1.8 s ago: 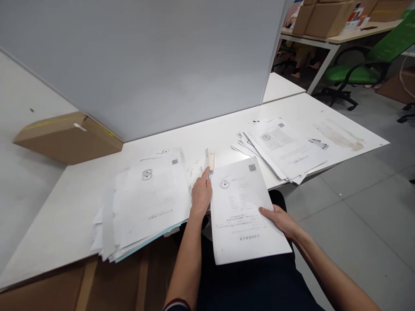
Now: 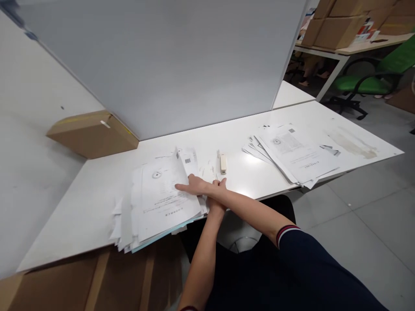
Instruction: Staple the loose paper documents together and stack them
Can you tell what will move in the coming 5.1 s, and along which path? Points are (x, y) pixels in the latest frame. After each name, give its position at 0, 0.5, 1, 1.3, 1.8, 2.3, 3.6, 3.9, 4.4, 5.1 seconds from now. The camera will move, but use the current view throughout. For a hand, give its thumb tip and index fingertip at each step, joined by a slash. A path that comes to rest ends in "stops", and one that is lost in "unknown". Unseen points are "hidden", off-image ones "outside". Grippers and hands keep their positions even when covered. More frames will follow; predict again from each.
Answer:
blank white paper set: hidden hidden (299, 151) (299, 144) (249, 162) (248, 179) (238, 152) (238, 152) (235, 146) (271, 175)
left hand: (228, 188)/(225, 179) (213, 183)/(208, 174) (212, 185)/(205, 175) (216, 184)/(212, 175) (222, 171)/(228, 169) (228, 179)/(224, 183) (215, 166)/(213, 164) (215, 167)/(214, 165) (204, 171)/(194, 164) (232, 188)/(222, 176)
right hand: (176, 188)/(187, 183) (271, 153)/(273, 153) (291, 162)/(288, 159) (303, 146)/(302, 148) (283, 167)/(281, 174) (273, 176)/(270, 177) (259, 164)/(256, 159) (256, 166)/(252, 161) (259, 165)/(255, 166) (283, 192)/(278, 190)

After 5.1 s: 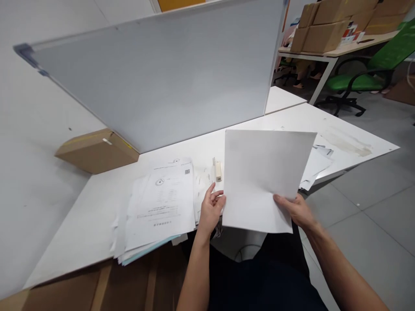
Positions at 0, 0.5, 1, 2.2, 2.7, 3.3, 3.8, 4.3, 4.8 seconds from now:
blank white paper set: (263, 180) (266, 211) (267, 218) (220, 187) (190, 196) (160, 205) stops
paper set with QR code and round stamp: hidden hidden hidden hidden (286, 156) (286, 156) (287, 153) (282, 146) (259, 180)
left hand: (224, 196)/(215, 184) (220, 189)/(219, 179) (217, 180)/(223, 173) unknown
right hand: (274, 197)/(271, 194) (280, 209)/(276, 208) (279, 211)/(276, 215) (241, 186)/(235, 182) unknown

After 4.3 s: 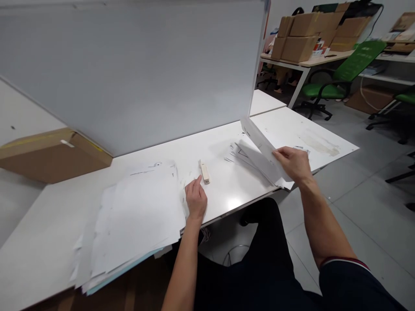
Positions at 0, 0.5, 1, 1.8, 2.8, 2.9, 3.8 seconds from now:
paper set with QR code and round stamp: (267, 149) (246, 184) (221, 159) (212, 161) (219, 179) (223, 177) (247, 218)
left hand: (200, 186)/(201, 176) (212, 176)/(221, 173) (198, 172)/(188, 162) (181, 177)/(171, 167) (190, 193)/(191, 191) (184, 191)/(185, 188) (201, 189)/(201, 178)
right hand: (274, 153)/(273, 155) (277, 176)/(276, 180) (251, 165)/(247, 164) (249, 167)/(245, 167) (252, 170)/(263, 177) (256, 170)/(266, 177) (263, 211)/(263, 217)

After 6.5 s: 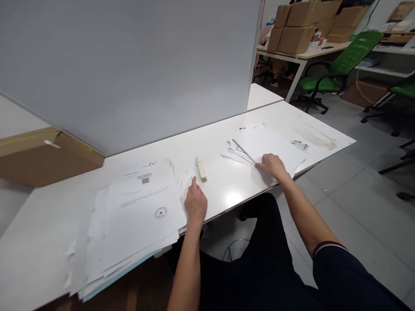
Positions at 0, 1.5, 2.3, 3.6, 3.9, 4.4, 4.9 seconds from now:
blank white paper set: (270, 149) (271, 150) (271, 150) (253, 137) (227, 161) (213, 166) (210, 160)
left hand: (199, 188)/(194, 178) (200, 188)/(195, 177) (200, 189)/(195, 178) (208, 185)/(196, 173) (208, 181)/(204, 168) (193, 183)/(190, 178) (184, 183)/(186, 179)
right hand: (256, 163)/(263, 163) (254, 168)/(258, 167) (261, 162)/(260, 165) (289, 149)/(284, 148) (271, 162)/(269, 162) (237, 168)/(234, 162) (232, 170)/(229, 165)

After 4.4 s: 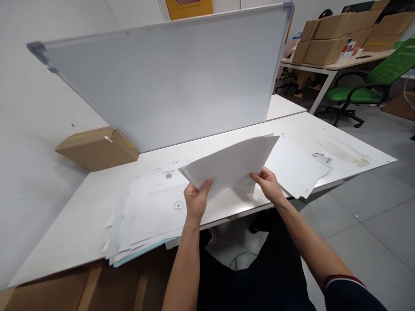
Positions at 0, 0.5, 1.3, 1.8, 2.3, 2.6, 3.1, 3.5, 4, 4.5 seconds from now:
blank white paper set: (230, 166) (228, 161) (222, 162) (236, 186) (265, 233) (263, 225) (260, 220) (260, 225) (261, 219) (259, 216)
left hand: (210, 179)/(208, 175) (203, 179)/(204, 176) (201, 178)/(201, 173) (214, 185)/(215, 184) (213, 186)/(216, 175) (215, 185)/(221, 176) (207, 179)/(207, 176) (219, 186)/(220, 191) (220, 181)/(217, 180) (220, 183)/(218, 173)
right hand: (252, 172)/(249, 166) (247, 173)/(244, 169) (244, 174)/(241, 170) (262, 192)/(260, 193) (284, 229)/(277, 228) (278, 221)/(273, 221) (282, 216)/(276, 216) (277, 217)/(271, 222) (277, 211)/(270, 216) (275, 209)/(269, 214)

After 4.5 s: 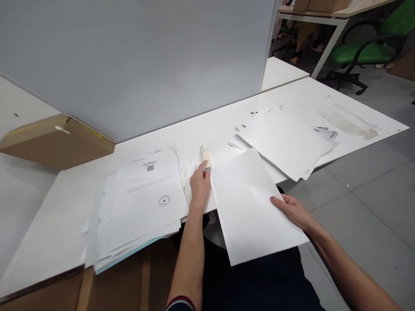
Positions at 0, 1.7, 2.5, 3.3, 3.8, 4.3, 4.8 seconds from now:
blank white paper set: (254, 205) (133, 207) stops
loose white paper sheets: hidden (280, 147) (282, 144) (240, 192) (240, 195) (240, 188) (228, 195)
left hand: (208, 172)/(207, 161) (208, 173)/(207, 164) (205, 175)/(204, 164) (221, 186)/(220, 181) (220, 183)/(221, 179) unknown
right hand: (271, 198)/(264, 202) (173, 182)/(183, 184) (270, 151)/(268, 154) (266, 157)/(268, 154) (261, 158)/(262, 161) (226, 203)/(220, 203) (255, 163)/(260, 151)

